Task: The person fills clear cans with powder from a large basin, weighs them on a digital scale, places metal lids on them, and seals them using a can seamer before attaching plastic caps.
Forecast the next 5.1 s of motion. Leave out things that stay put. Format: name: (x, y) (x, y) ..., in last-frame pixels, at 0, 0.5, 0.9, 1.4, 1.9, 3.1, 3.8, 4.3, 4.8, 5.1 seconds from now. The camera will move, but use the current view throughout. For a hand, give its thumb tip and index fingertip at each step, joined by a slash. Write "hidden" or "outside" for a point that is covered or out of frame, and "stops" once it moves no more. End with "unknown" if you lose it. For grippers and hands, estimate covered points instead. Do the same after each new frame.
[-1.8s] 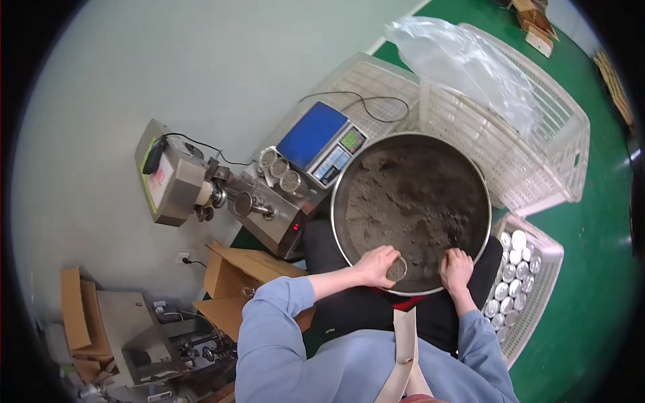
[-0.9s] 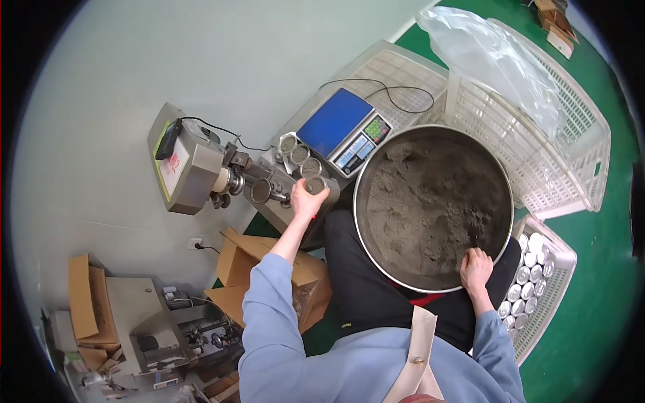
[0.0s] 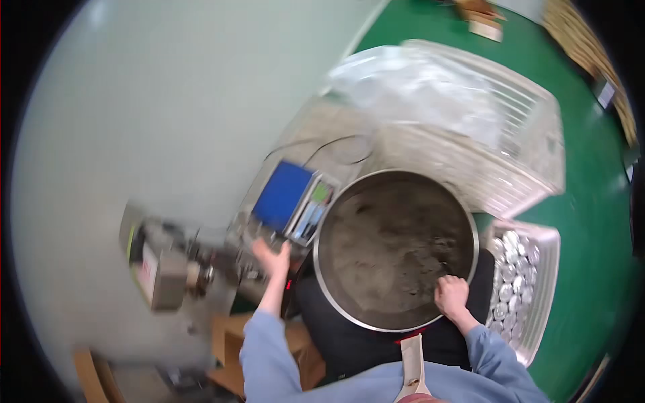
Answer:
clear plastic can: hidden hidden hidden (489, 107) (480, 182) (347, 254) (357, 265) (378, 280) (381, 292) (370, 277)
metal scoop: (445, 269) hidden hidden hidden hidden (399, 260) (398, 276) (381, 276) (385, 253) (405, 262)
left hand: (286, 244)/(260, 237) (490, 120)/(487, 103) (503, 126)/(509, 121) (486, 117)/(483, 117) (468, 205)/(471, 200) (351, 268)/(351, 265) (363, 277)/(362, 275) (380, 293)/(379, 293) (379, 306)/(380, 304) (373, 289)/(371, 288)
right hand: (439, 288)/(442, 287) (439, 291)/(444, 290) (437, 290)/(441, 290) (437, 290)/(441, 289) (442, 292)/(446, 290) (402, 257)/(405, 258) (417, 255)/(413, 262) (390, 266)/(394, 267) (401, 257)/(401, 253) (402, 272)/(405, 273)

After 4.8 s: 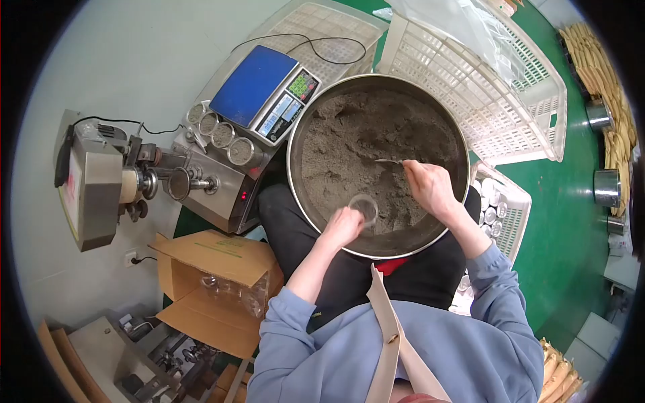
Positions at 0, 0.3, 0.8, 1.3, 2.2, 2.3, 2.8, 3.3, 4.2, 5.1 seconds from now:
clear plastic can: (363, 210) (353, 188) (346, 178) (356, 193) (362, 213) (359, 198) (354, 189) (361, 200) (372, 228) (242, 93)
metal scoop: (388, 161) (386, 180) (375, 217) (384, 182) (383, 195) (384, 211) (388, 213) (381, 191) (423, 190) hidden
left hand: (359, 226)/(360, 224) (357, 205)/(354, 204) (350, 196)/(349, 193) (357, 208)/(356, 206) (361, 227)/(359, 224) (359, 216)/(357, 215) (356, 205)/(353, 203) (360, 214)/(358, 212) (365, 243)/(363, 240) (254, 102)/(249, 102)
right hand: (407, 170)/(407, 165) (382, 190)/(384, 193) (392, 196)/(388, 202) (411, 165)/(405, 172) (390, 195)/(392, 196) (386, 207)/(387, 208) (408, 193)/(403, 198) (399, 180)/(397, 184) (423, 204)/(424, 203) outside/(512, 399)

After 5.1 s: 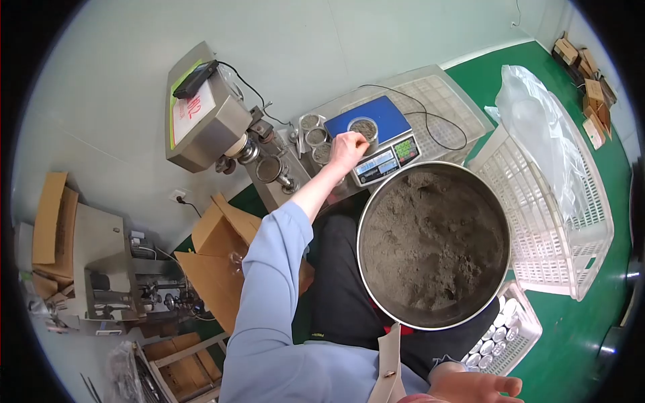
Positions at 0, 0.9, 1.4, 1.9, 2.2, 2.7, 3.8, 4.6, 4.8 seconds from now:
clear plastic can: (364, 132) (357, 131) (360, 126) (365, 136) (404, 179) (400, 221) (416, 262) (396, 197) (367, 134)
metal scoop: hidden hidden (451, 281) (449, 283) (426, 265) (398, 269) (460, 264) (434, 289) (434, 291)
left hand: (367, 144)/(364, 142) (411, 249)/(410, 247) (366, 142)/(363, 129) (366, 141)/(365, 139) (396, 192)/(394, 188) (395, 238)/(395, 235) (409, 279)/(407, 276) (393, 214)/(391, 212) (371, 144)/(368, 143)
right hand: outside outside (445, 295)/(460, 280) (450, 289)/(454, 289) (434, 265)/(433, 264) (422, 266)/(415, 267) (466, 292)/(471, 281) (438, 302)/(440, 297) (438, 302)/(440, 297)

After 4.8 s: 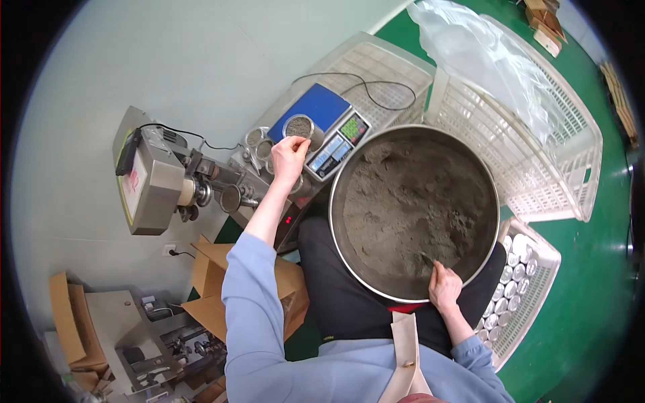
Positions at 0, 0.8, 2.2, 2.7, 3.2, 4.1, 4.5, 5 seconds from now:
metal scoop: (427, 260) (426, 260) (377, 228) (383, 220) (335, 132) (357, 155) (444, 249) (446, 252)
left hand: (308, 141)/(305, 142) (287, 132)/(281, 125) (347, 200)/(323, 178) (345, 195)/(327, 178) (342, 197)/(328, 182) stops
right hand: (435, 269)/(436, 264) (435, 270)/(435, 266) (394, 224)/(391, 223) (410, 213)/(402, 215) (375, 117)/(364, 122) (388, 166)/(382, 160) (453, 252)/(455, 254) (449, 261)/(451, 246)

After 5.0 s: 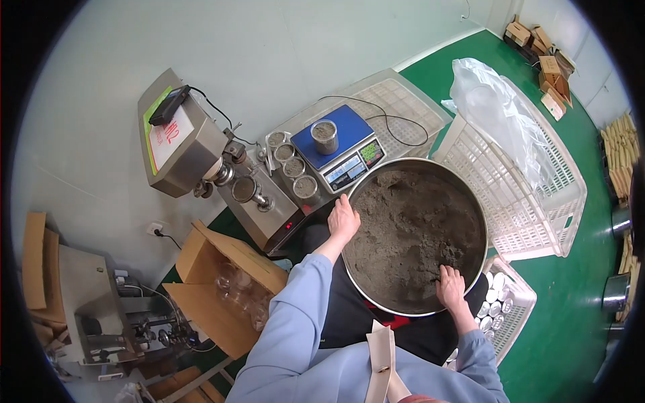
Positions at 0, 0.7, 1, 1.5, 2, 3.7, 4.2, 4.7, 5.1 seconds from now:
clear plastic can: (324, 136) (324, 135) (324, 146) (310, 209) (309, 192) hidden hidden hidden (310, 193)
clear plastic can: hidden hidden hidden hidden hidden hidden (536, 183) (559, 197) (482, 190)
left hand: (354, 212)/(344, 198) (332, 142)/(326, 140) (329, 154)/(324, 153) (313, 221)/(308, 221) (311, 204)/(307, 203) (534, 194)/(535, 194) (528, 191)/(531, 189) (552, 199)/(552, 198) (470, 201)/(470, 199)
right hand: (439, 283)/(443, 269) (428, 289)/(428, 288) (427, 290)/(428, 289) (426, 290)/(427, 290) (426, 290)/(426, 290) (426, 292)/(429, 292) (430, 289)/(432, 290) (425, 293)/(427, 293) (425, 295)/(429, 291)

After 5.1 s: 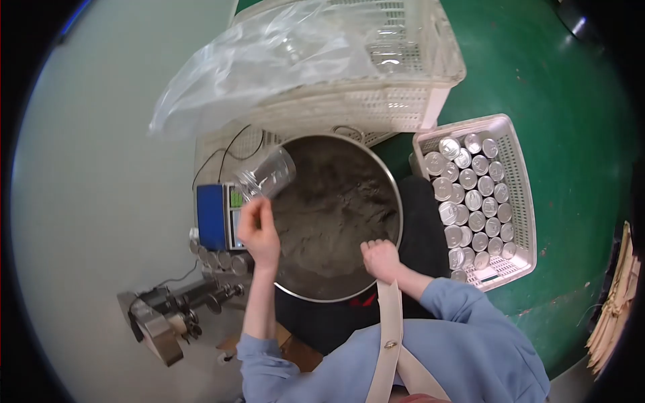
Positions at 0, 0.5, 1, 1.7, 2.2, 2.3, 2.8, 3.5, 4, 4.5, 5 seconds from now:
clear plastic can: (267, 176) (272, 254) (275, 244) (297, 249) (313, 251) (315, 251) (305, 259) (283, 248) (298, 248) (305, 249) (298, 247)
metal scoop: hidden (367, 215) (359, 230) (351, 252) (307, 249) (306, 255) (311, 228) (339, 266) (307, 242) (283, 261) (351, 239)
left hand: (264, 204)/(264, 201) (278, 266)/(277, 264) (283, 255)/(282, 253) (305, 259)/(304, 258) (321, 262)/(321, 261) (321, 262)/(321, 261) (308, 264)/(308, 263) (292, 255)/(291, 254) (306, 259)/(306, 257) (312, 259)/(312, 259) (307, 257)/(306, 257)
right hand: (369, 257)/(369, 250) (376, 223)/(380, 224) (366, 225)/(369, 224) (350, 228)/(354, 233) (308, 235)/(312, 233) (313, 250)/(316, 247) (318, 230)/(321, 226) (342, 246)/(344, 250) (312, 217)/(315, 222) (299, 262)/(295, 260) (352, 235)/(356, 233)

